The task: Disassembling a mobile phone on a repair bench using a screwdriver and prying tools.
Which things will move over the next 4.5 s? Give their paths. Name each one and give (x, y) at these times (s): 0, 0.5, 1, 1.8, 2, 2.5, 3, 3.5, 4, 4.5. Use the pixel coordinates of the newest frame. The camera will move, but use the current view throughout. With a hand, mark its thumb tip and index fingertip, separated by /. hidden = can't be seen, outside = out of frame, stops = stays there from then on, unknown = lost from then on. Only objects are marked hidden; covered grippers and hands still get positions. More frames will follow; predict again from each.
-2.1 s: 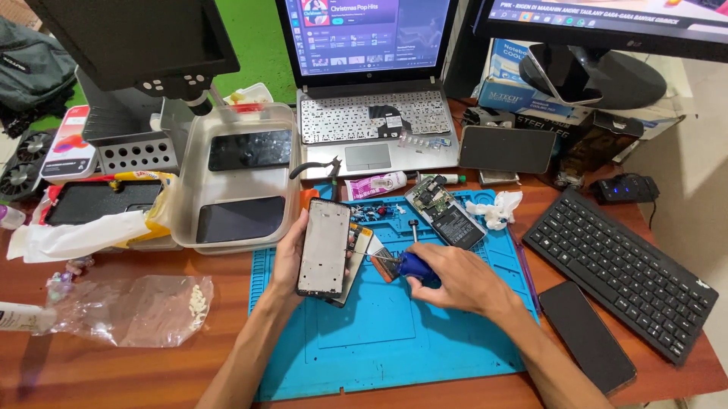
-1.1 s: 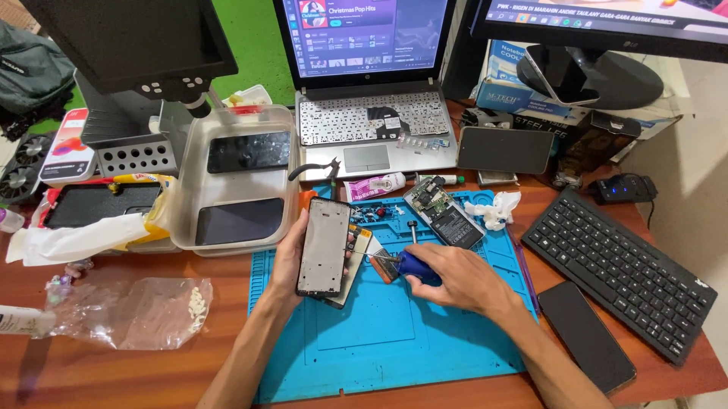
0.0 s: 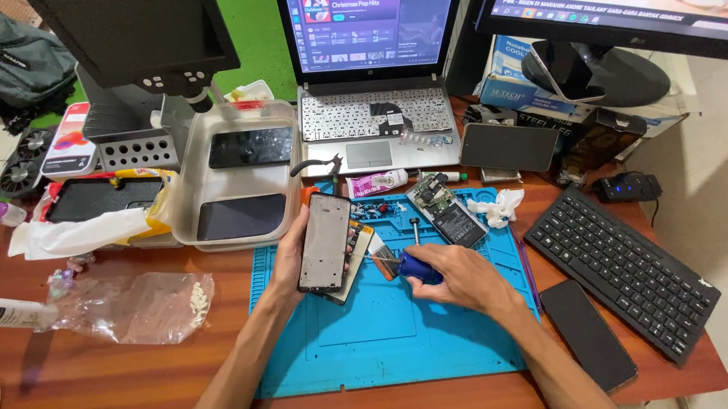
left hand: (306, 207)/(345, 216) (299, 207)/(343, 215) (295, 204)/(336, 210) (289, 205)/(330, 209) (291, 206)/(327, 204) (294, 208)/(329, 207) (290, 206)/(329, 208) (289, 205)/(331, 206) (289, 205)/(332, 206) (292, 207)/(335, 212)

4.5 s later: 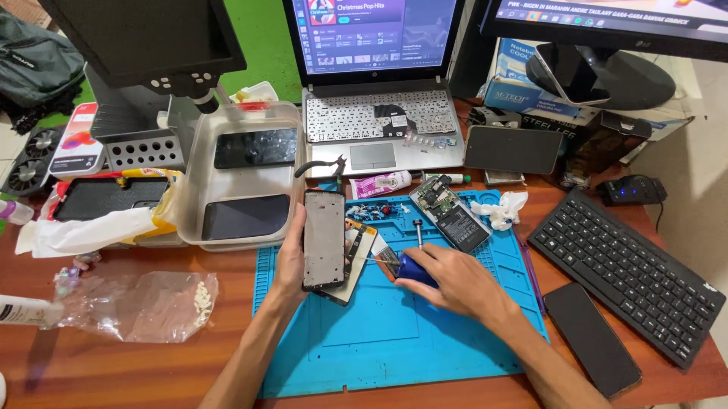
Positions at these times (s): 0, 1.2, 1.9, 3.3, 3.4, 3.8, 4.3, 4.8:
right hand: (401, 284)/(405, 259) (399, 299)/(402, 276) (401, 283)/(405, 260) (403, 288)/(403, 265) (403, 290)/(403, 265) (402, 292)/(402, 267) (401, 296)/(400, 271) (402, 297)/(401, 273)

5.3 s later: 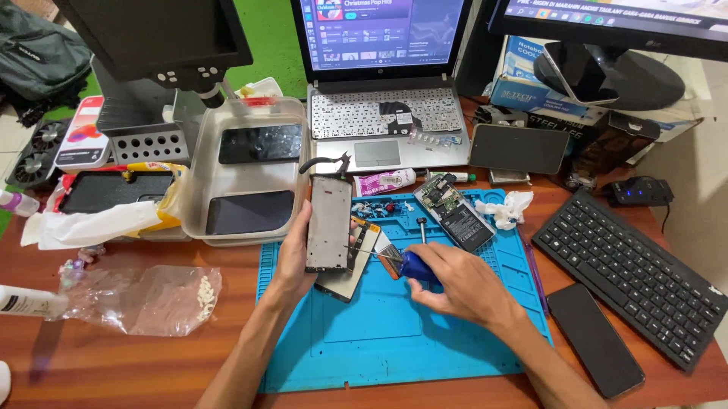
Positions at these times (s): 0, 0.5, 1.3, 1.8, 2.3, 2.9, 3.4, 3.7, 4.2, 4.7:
phone frame with grey metal plate: (329, 224) (330, 223) (331, 218) (308, 198) (313, 200) (315, 200) (318, 203) stops
left hand: (307, 201)/(344, 206) (314, 203)/(347, 203) (340, 224)/(324, 194) (335, 217)/(302, 183) (334, 218)/(313, 187) (338, 218)/(313, 184) (338, 219)/(317, 187) (340, 220)/(320, 188) stops
right hand: (409, 281)/(408, 253) (408, 278)/(409, 250) (410, 272)/(411, 243) (412, 265)/(412, 239) (407, 275)/(410, 250) (410, 274)/(410, 248) (410, 273)/(410, 248) (409, 277)/(410, 252) (407, 279)/(407, 256) (405, 281)/(406, 257)

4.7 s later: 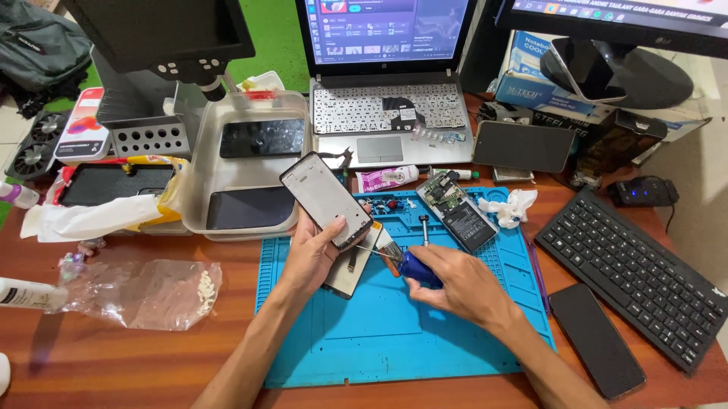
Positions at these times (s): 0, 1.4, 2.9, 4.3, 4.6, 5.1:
blue electric rotary tool: (415, 269) (411, 275) (400, 276) (409, 271) stops
left hand: (345, 218)/(326, 185) (348, 219)/(329, 185) (332, 209)/(316, 182) stops
right hand: (407, 279)/(409, 255) (401, 286)/(404, 262) (388, 288)/(395, 262) (399, 283)/(405, 258) stops

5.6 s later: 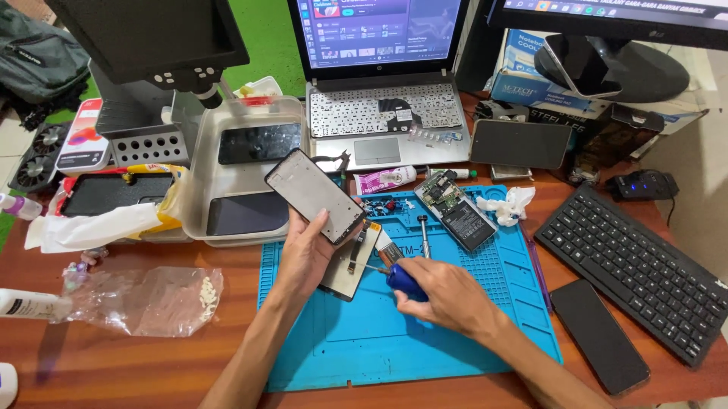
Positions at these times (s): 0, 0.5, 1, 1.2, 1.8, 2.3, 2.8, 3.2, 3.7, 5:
phone frame with grey metal plate: (315, 195) (319, 198) (349, 204) (358, 207) (373, 245) (363, 272) (344, 254) (331, 246) stops
blue electric rotary tool: (404, 283) (409, 268) (424, 282) (427, 277) (441, 261) (422, 263) (421, 257) (430, 249) stops
left hand: (325, 210)/(311, 179) (323, 213)/(310, 184) (323, 213)/(339, 190) (321, 217)/(344, 192) (308, 212)/(367, 228) (365, 225)/(395, 246) (326, 214)/(372, 224) (317, 205)/(363, 214) (319, 205)/(362, 219) (323, 207)/(364, 218)
right hand: (393, 292)/(398, 270) (400, 279)/(401, 251) (407, 270)/(391, 259) (417, 261)/(402, 257) (435, 238)/(422, 240) (408, 265)/(399, 248) (409, 264)/(407, 244) (420, 255)/(421, 232) (424, 255)/(427, 232) (421, 262)/(426, 236)

